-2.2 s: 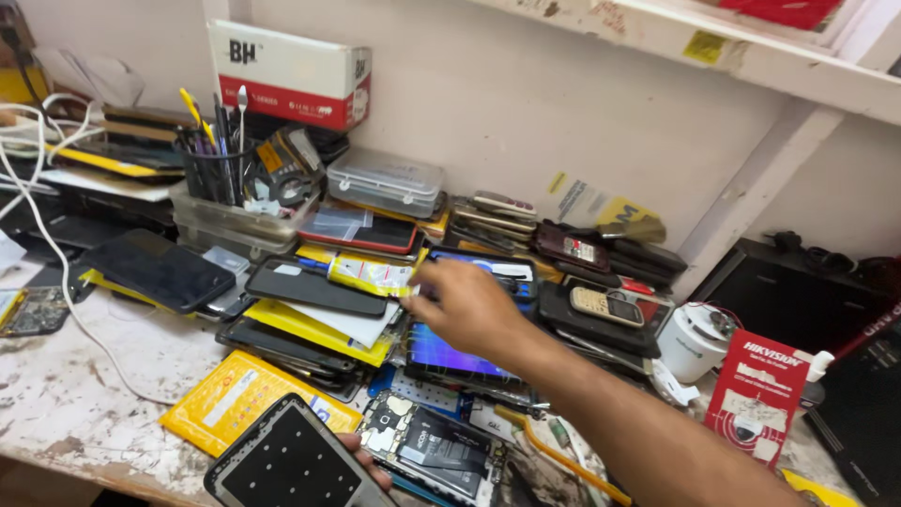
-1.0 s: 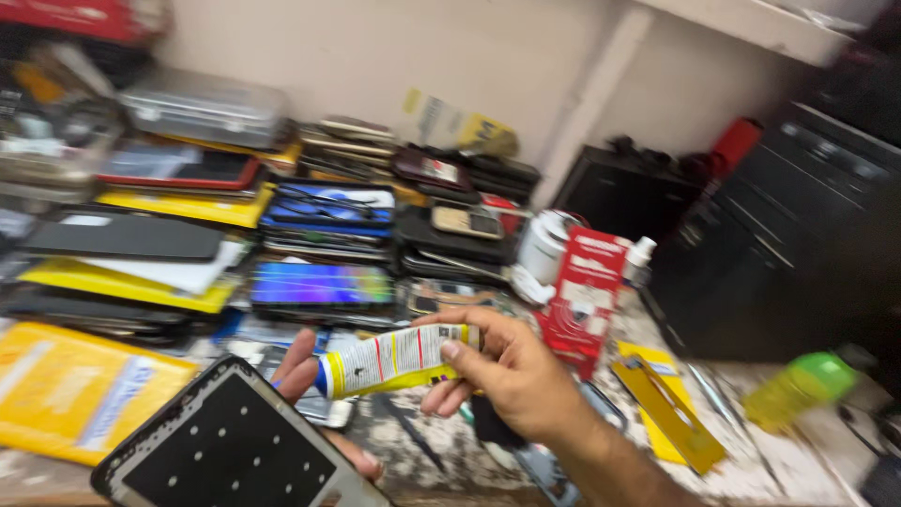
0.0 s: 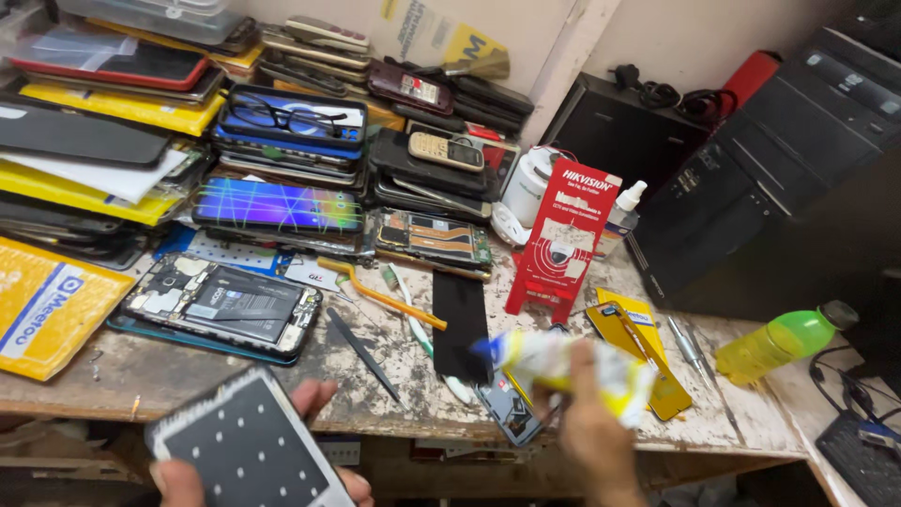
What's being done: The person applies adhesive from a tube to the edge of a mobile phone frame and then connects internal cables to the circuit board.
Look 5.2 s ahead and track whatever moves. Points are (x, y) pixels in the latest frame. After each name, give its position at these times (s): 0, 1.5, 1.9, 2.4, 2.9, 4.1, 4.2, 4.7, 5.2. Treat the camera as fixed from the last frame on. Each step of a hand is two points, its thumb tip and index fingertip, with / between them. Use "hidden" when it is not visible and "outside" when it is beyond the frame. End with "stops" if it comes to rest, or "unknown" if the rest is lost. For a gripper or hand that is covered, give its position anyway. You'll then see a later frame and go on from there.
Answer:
yellow and white adhesive tube: (569, 369) (485, 446) (458, 446) (457, 441) (453, 444) (442, 457) (441, 460) (437, 471) (430, 488)
phone frame with dotted black panel: (253, 458) (396, 478) (403, 479) (401, 475) (399, 477) (394, 482) (394, 485) (388, 487) (384, 488)
left hand: (203, 444)/(317, 387) (294, 433)/(410, 404) (314, 419)/(413, 400) (315, 415)/(415, 393) (320, 414)/(418, 390) (313, 418)/(412, 390) (313, 419)/(412, 390) (300, 429)/(401, 395) (277, 429)/(365, 398)
right hand: (573, 347)/(546, 347) (475, 428)/(472, 404) (448, 424)/(457, 399) (449, 417)/(455, 399) (447, 422)/(453, 404) (432, 439)/(443, 419) (431, 441)/(442, 420) (431, 455)/(442, 435) (426, 467)/(433, 450)

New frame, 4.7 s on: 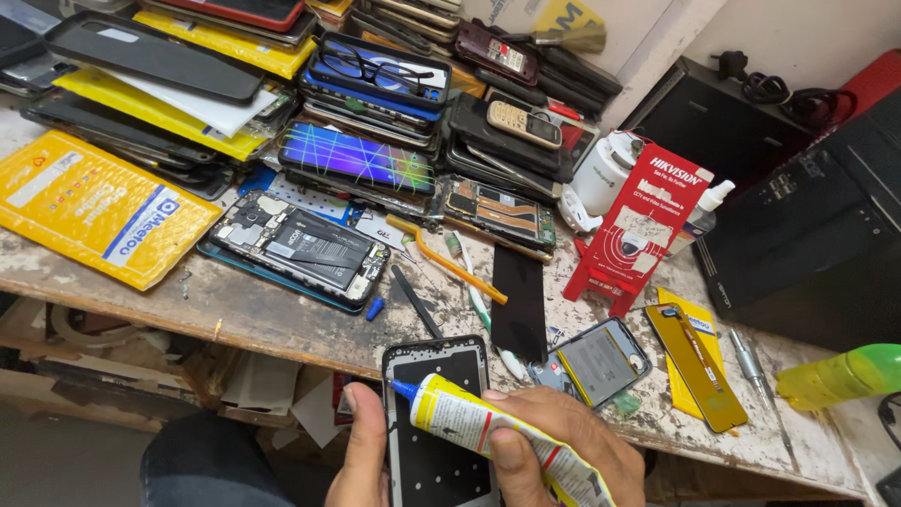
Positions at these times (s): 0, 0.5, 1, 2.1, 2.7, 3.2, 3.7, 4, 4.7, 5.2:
yellow and white adhesive tube: (504, 437) (498, 451) (503, 441) (487, 465) (485, 478) (485, 488) (482, 493) (480, 500) outside outside
phone frame with dotted black panel: (441, 445) (436, 446) (438, 441) (426, 430) (419, 427) (415, 427) (407, 423) (401, 422) (393, 414) (387, 406)
left hand: (363, 375)/(459, 360) (342, 371)/(423, 357) (341, 366)/(419, 352) (328, 370)/(446, 363) (320, 367)/(436, 354) (314, 359)/(442, 364) (307, 349)/(439, 353) (298, 350)/(421, 342) (287, 339)/(427, 344) (278, 333)/(422, 335)
right hand: (498, 420)/(508, 404) (492, 431)/(499, 416) (501, 428)/(506, 409) (490, 445)/(496, 428) (491, 456)/(493, 435) (493, 465)/(497, 447) (491, 474)/(494, 454) (489, 476)/(492, 460) (490, 487)/(492, 469) (495, 500)/(495, 479)

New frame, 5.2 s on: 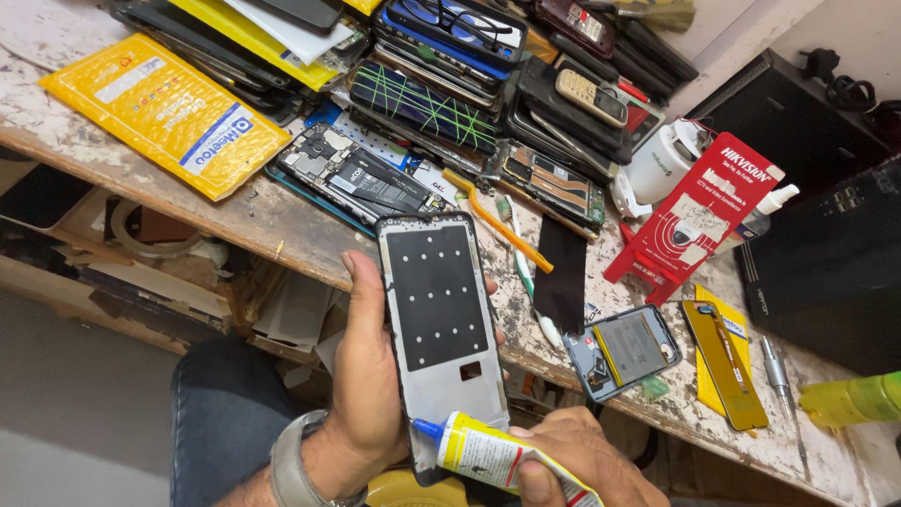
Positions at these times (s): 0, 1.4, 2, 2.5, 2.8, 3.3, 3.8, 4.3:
yellow and white adhesive tube: (512, 462) (509, 469) (513, 469) (514, 473) (515, 476) (513, 481) (518, 487) (522, 492)
phone frame with dotted black panel: (443, 342) (437, 324) (430, 315) (427, 312) (423, 311) (416, 308) (409, 303) (398, 298)
left hand: (349, 256)/(483, 281) (339, 242)/(476, 265) (332, 236)/(468, 253) (325, 233)/(464, 249) (322, 232)/(461, 248) (311, 231)/(461, 252) (290, 233)/(451, 237) (259, 244)/(434, 224)
right hand: (532, 447)/(533, 429) (530, 451)/(532, 432) (534, 453)/(534, 433) (534, 456)/(534, 436) (532, 471)/(534, 445) (529, 473)/(533, 446) (541, 491)/(528, 459) (544, 506)/(537, 468)

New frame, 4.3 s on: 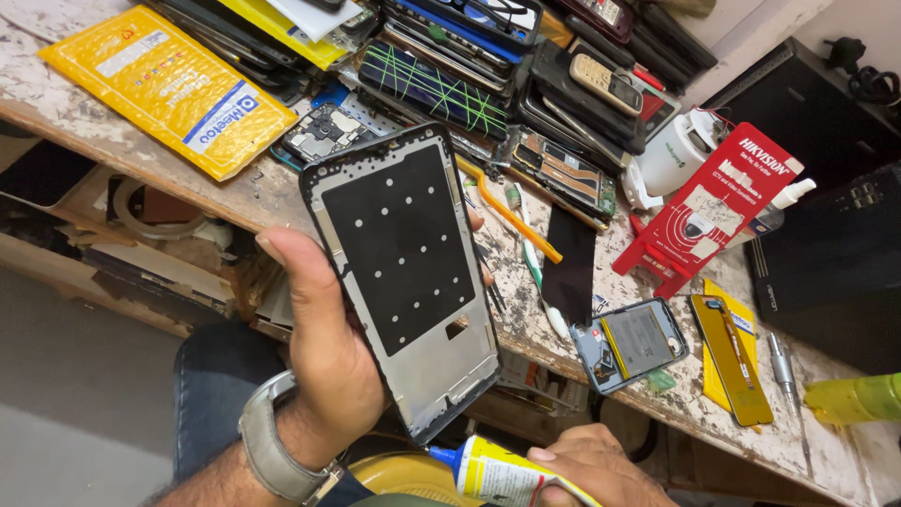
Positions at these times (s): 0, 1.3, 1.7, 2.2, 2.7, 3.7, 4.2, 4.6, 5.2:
yellow and white adhesive tube: (524, 482) (539, 471) (546, 463) (535, 470) (542, 464) (575, 444) (578, 441) (570, 447) (580, 442)
phone frame with dotted black panel: (408, 284) (403, 283) (401, 282) (399, 286) (400, 289) (399, 290) (397, 290) stops
left hand: (267, 225)/(446, 209) (241, 231)/(434, 205) (241, 239)/(436, 205) (244, 242)/(427, 205) (248, 253)/(431, 207) (243, 255)/(431, 214) (246, 260)/(422, 216) (239, 260)/(425, 220) (233, 255)/(424, 212)
right hand: (546, 496)/(539, 458) (558, 477)/(561, 449) (562, 468)/(567, 442) (554, 486)/(553, 451) (560, 482)/(556, 444) (592, 439)/(599, 420) (593, 435)/(601, 417) (585, 439)/(592, 419) (597, 439)/(602, 422)

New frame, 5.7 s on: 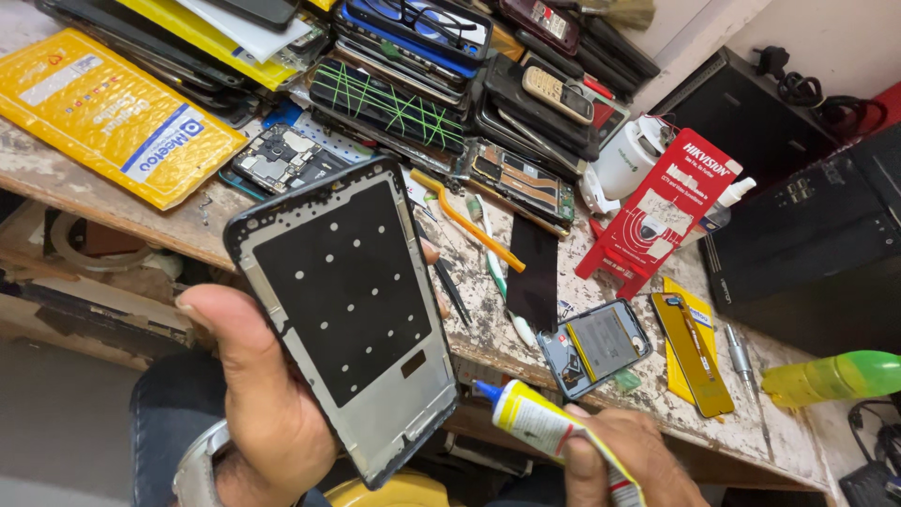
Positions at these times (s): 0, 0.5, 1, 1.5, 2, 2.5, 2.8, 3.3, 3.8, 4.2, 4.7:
yellow and white adhesive tube: (563, 435) (616, 390) (546, 388) (552, 381) (557, 380) (560, 379) (563, 380) (560, 383) (555, 386) stops
phone frame with dotted black panel: (349, 321) (400, 380) (424, 393) (430, 392) (434, 392) (440, 392) (454, 391) (460, 393) (459, 390) stops
left hand: (181, 297)/(379, 240) (292, 339)/(429, 329) (334, 341)/(446, 335) (338, 344)/(454, 334) (344, 344)/(457, 333) (353, 361)/(454, 339) (380, 378)/(442, 330) (436, 346)/(450, 302) (399, 382)/(432, 310) (405, 384)/(423, 307) (401, 383)/(414, 301)
right hand: (581, 438)/(590, 416) (589, 370)/(600, 344) (534, 392)/(555, 363) (542, 381)/(559, 354) (544, 386)/(561, 357) (549, 386)/(564, 358) (554, 386)/(568, 362) (556, 385)/(566, 366) (555, 386)/(564, 368) (557, 389)/(566, 374) (561, 390)/(569, 377)

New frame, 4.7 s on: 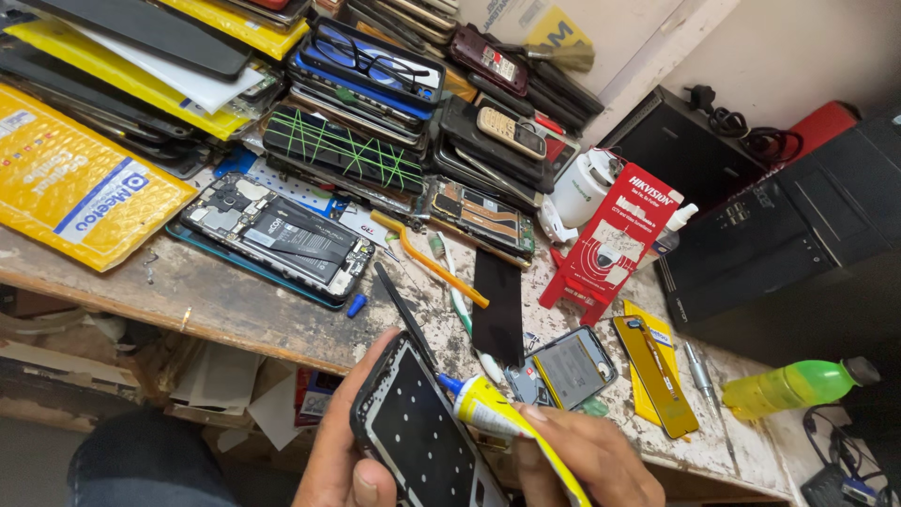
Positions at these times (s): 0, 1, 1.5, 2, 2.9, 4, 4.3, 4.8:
yellow and white adhesive tube: (521, 432) (519, 436) (520, 442) (522, 443) (520, 444) stops
phone frame with dotted black panel: (425, 434) (420, 428) (413, 429) (405, 426) (392, 420) (373, 415) (369, 415) (363, 410)
left hand: (362, 443)/(377, 348) (358, 438)/(372, 344) (348, 430)/(363, 340) (344, 435)/(361, 335) (315, 438)/(342, 332) (282, 425)/(318, 329) (275, 420)/(312, 328) (264, 429)/(304, 329)
right hand: (529, 430)/(535, 418) (528, 434)/(539, 419) (528, 442)/(535, 428) (532, 446)/(540, 429) (528, 445)/(535, 428) (528, 450)/(531, 433) stops

